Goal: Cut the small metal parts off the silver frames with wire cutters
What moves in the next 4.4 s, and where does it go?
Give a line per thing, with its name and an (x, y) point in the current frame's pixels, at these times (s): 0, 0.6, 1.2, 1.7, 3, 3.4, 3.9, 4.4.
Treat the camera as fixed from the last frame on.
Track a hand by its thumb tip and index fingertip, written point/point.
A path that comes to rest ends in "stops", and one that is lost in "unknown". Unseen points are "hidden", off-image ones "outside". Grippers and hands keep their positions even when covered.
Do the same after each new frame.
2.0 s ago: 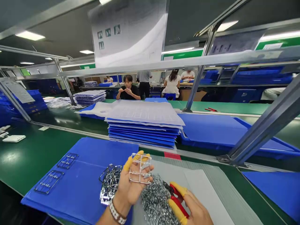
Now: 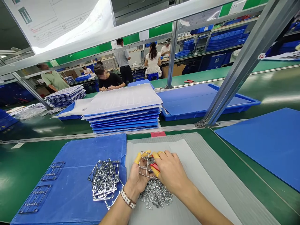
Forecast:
red-handled wire cutters: (154, 164) (158, 166) (161, 167) (160, 167) (158, 176) (156, 175) (159, 166) (158, 166)
left hand: (142, 153)/(149, 151) (142, 153)/(150, 152) (141, 153)/(151, 155) (141, 153)/(150, 157) (140, 152)/(151, 155) (140, 153)/(151, 155) (139, 153)/(148, 155) (139, 153)/(147, 156)
right hand: (157, 163)/(154, 158) (161, 165)/(158, 157) (164, 167)/(162, 160) (163, 166)/(161, 161) (159, 175)/(158, 169) (164, 174)/(158, 169) (162, 166)/(159, 158) (161, 166)/(159, 159)

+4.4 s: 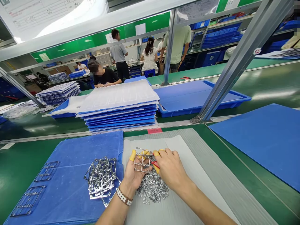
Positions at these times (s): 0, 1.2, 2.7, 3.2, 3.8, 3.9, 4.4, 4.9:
red-handled wire cutters: (155, 162) (153, 154) (161, 154) (143, 167) (151, 159) (151, 159) (151, 158) (153, 160)
silver frame with small parts: (143, 161) (142, 160) (146, 159) (140, 155) (139, 161) (140, 162) stops
left hand: (136, 151)/(144, 153) (135, 150)/(143, 150) (141, 152)/(140, 147) (128, 151)/(138, 144) (131, 150)/(140, 147) (132, 150)/(142, 148) (135, 151)/(142, 152) (135, 151)/(143, 150)
right hand: (158, 162)/(156, 156) (152, 156)/(152, 147) (154, 151)/(155, 150) (147, 165)/(140, 157) (152, 159)/(151, 154) (152, 159)/(152, 155) (151, 159)/(152, 154) (158, 160)/(156, 157)

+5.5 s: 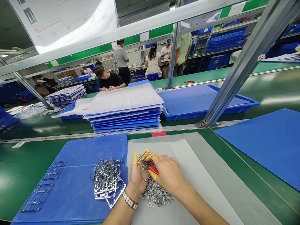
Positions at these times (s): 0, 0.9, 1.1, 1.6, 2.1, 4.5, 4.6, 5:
red-handled wire cutters: (152, 167) (152, 167) (157, 169) (154, 174) (154, 173) (165, 166) (168, 166) (166, 169)
silver frame with small parts: (54, 170) (54, 170) (54, 170) (54, 170) (54, 170) (58, 159) (68, 158) (130, 157)
left hand: (137, 153)/(149, 150) (138, 153)/(148, 150) (136, 152)/(147, 150) (133, 152)/(145, 149) (131, 152)/(143, 148) (63, 155)/(61, 155) unknown
right hand: (154, 168)/(154, 164) (156, 168)/(155, 166) (159, 169)/(158, 166) (156, 174)/(156, 172) (159, 175)/(157, 172) (162, 168)/(159, 158) (163, 167)/(162, 157) (163, 171)/(160, 160)

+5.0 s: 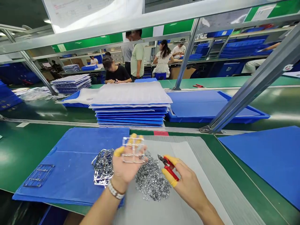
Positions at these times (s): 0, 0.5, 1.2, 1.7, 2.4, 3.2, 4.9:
red-handled wire cutters: (168, 166) (158, 173) (156, 171) (156, 172) (159, 163) (166, 165) (161, 174)
silver frame with small parts: (134, 150) (153, 160) (153, 161) (155, 162) stops
left hand: (123, 145)/(132, 135) (147, 148)/(155, 146) (147, 150)/(155, 147) (148, 150)/(156, 148) (148, 150)/(155, 150) (146, 149)/(156, 150) (145, 149)/(156, 152)
right hand: (165, 168)/(162, 157) (157, 170)/(155, 162) (158, 170)/(157, 165) (163, 170)/(159, 168) (164, 162)/(159, 156) (168, 163)/(165, 158) (168, 172)/(163, 169)

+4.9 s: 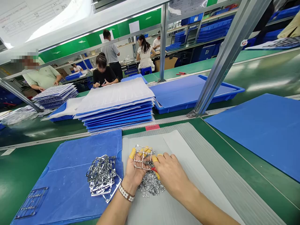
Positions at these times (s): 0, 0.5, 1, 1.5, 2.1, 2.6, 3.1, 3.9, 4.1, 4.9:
red-handled wire cutters: (154, 168) (151, 165) (148, 163) (146, 160) (144, 160) (146, 160) (148, 155) (157, 158) (160, 159) (151, 160)
silver frame with small parts: (143, 157) (139, 154) (135, 151) (135, 157) (136, 157) (137, 157) stops

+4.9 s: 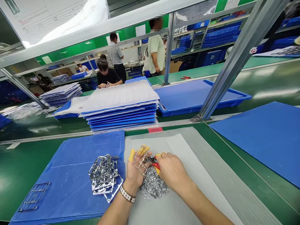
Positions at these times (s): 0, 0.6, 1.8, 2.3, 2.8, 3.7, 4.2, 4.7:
red-handled wire cutters: (155, 163) (152, 170) hidden hidden (167, 160) (150, 171) (149, 171) (151, 162)
silver frame with small parts: (143, 161) (140, 159) (105, 169) hidden hidden hidden hidden hidden
silver frame with small parts: (35, 196) (35, 196) (35, 196) (29, 195) (22, 194) (142, 160) stops
left hand: (134, 148)/(144, 146) (131, 148)/(141, 145) (108, 164)/(109, 150) (61, 176)/(56, 165) (13, 189)/(24, 174) (136, 149)/(146, 148) (137, 150)/(146, 148) (138, 150)/(147, 149)
right hand: (162, 164)/(160, 162) (154, 170)/(152, 165) unknown

